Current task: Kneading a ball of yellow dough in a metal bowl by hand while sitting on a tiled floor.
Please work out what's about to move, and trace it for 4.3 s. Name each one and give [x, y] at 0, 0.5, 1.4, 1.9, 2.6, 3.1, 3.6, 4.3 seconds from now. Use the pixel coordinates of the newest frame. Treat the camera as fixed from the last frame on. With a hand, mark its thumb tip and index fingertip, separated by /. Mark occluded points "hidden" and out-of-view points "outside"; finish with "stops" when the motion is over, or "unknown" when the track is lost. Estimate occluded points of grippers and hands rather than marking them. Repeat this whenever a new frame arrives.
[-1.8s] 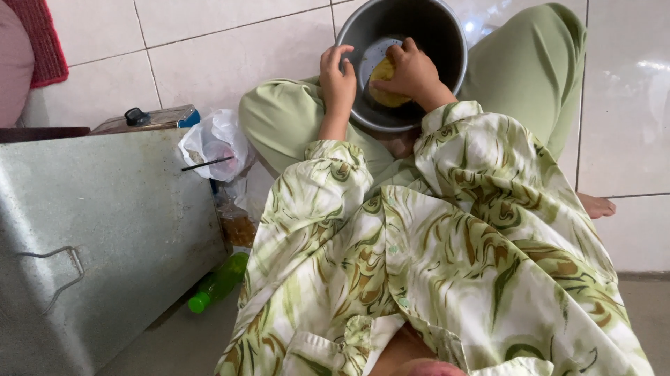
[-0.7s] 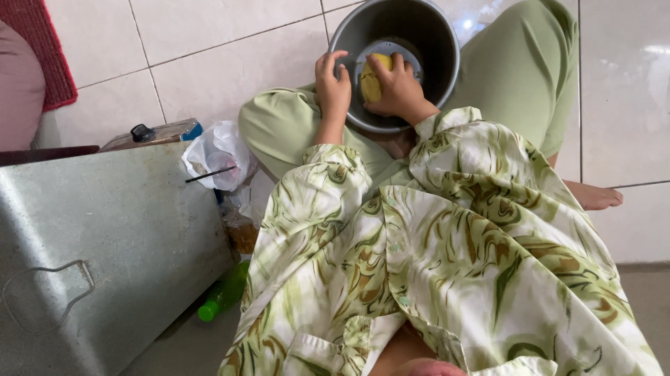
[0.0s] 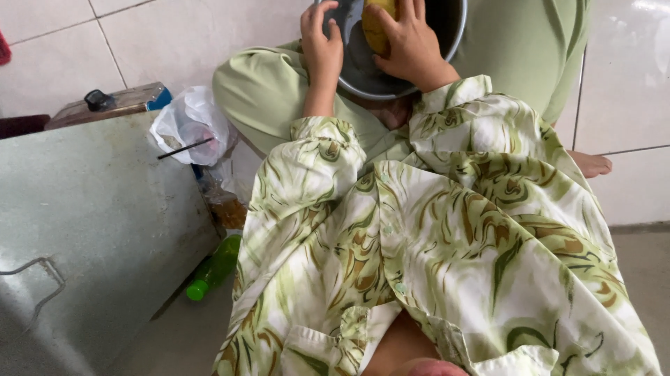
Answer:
yellow dough ball: [380, 25] [384, 20] [372, 27] [384, 46] [384, 44] [387, 8] [387, 3] [385, 1]
right hand: [382, 54]/[370, 8] [384, 47]/[362, 11] [373, 56]/[365, 6] [380, 51]/[373, 12] [377, 44]/[379, 15] [382, 55]/outside [390, 18]/outside [388, 30]/outside

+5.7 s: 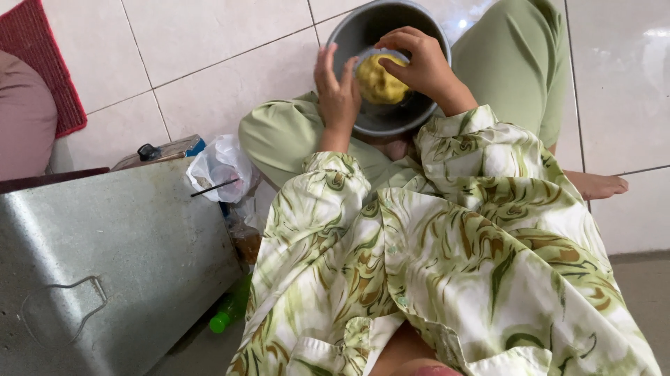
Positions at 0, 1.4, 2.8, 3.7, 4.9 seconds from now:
yellow dough ball: [382, 78] [386, 75] [390, 74] [388, 86] [361, 78]
left hand: [350, 76]/[356, 58] [383, 101]/[380, 54] [387, 104]/[379, 53] [361, 86]/[366, 71] [342, 89]/[337, 59]
right hand: [383, 63]/[378, 48] [394, 98]/[397, 53] [396, 104]/[399, 65] [380, 104]/[369, 69] [370, 110]/[366, 53]

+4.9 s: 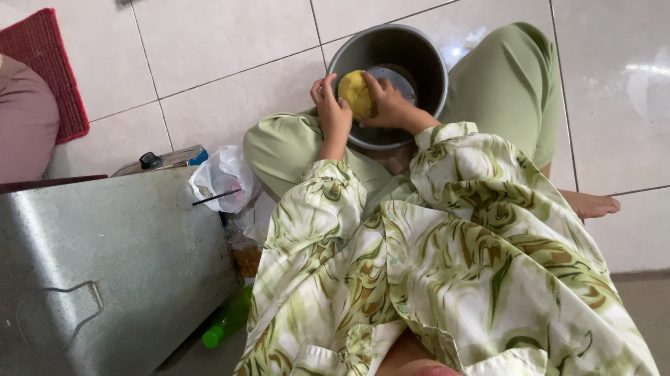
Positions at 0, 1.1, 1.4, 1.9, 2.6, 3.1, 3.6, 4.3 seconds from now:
yellow dough ball: [358, 95] [378, 105] [376, 104] [381, 103] [382, 100] [387, 89] [376, 102] [378, 91]
right hand: [366, 126]/[363, 72] [372, 126]/[362, 99] [355, 119]/[355, 96] [366, 109]/[371, 81] [374, 131]/[368, 86] [383, 95]/[383, 57] [368, 124]/[368, 84] [378, 108]/[374, 69]

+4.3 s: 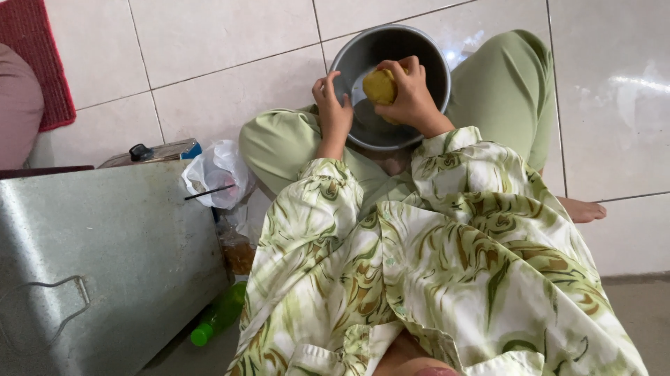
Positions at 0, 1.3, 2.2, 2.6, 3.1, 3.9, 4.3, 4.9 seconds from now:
yellow dough ball: [382, 90] [370, 105] [371, 93] [376, 93] [363, 100] [372, 99] [368, 103] [387, 92]
round metal bowl: [389, 88] [384, 87] [380, 83] [379, 83] [381, 85] [376, 86] stops
left hand: [344, 101]/[340, 73] [331, 102]/[330, 78] [335, 103]/[330, 76] [335, 101]/[328, 75] [336, 99]/[332, 77] [387, 115]/[369, 81] [383, 104]/[370, 79] [394, 112]/[386, 74]
right hand: [381, 107]/[379, 67] [368, 132]/[365, 94] [368, 106]/[370, 70] [380, 115]/[365, 77] [356, 108]/[356, 77] [411, 80]/[411, 46] [412, 79]/[412, 63] [416, 82]/[414, 67]

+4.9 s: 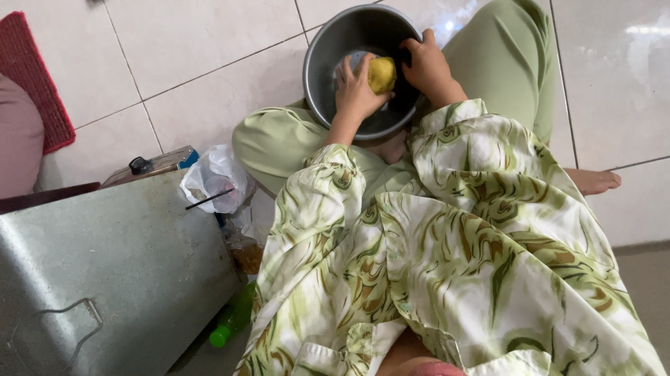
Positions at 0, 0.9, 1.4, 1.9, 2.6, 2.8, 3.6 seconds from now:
yellow dough ball: [378, 76] [374, 84] [371, 90] [372, 67] [368, 79] stops
left hand: [388, 96]/[375, 57] [383, 106]/[383, 64] [379, 88]/[369, 74] [374, 72]/[373, 53] [380, 94]/[369, 74] [373, 95]/[363, 66] [375, 94]/[367, 58]
right hand: [407, 62]/[403, 46] [406, 63]/[404, 45] [416, 72]/[407, 72] [418, 70]/[409, 66] [421, 68]/[411, 60] stops

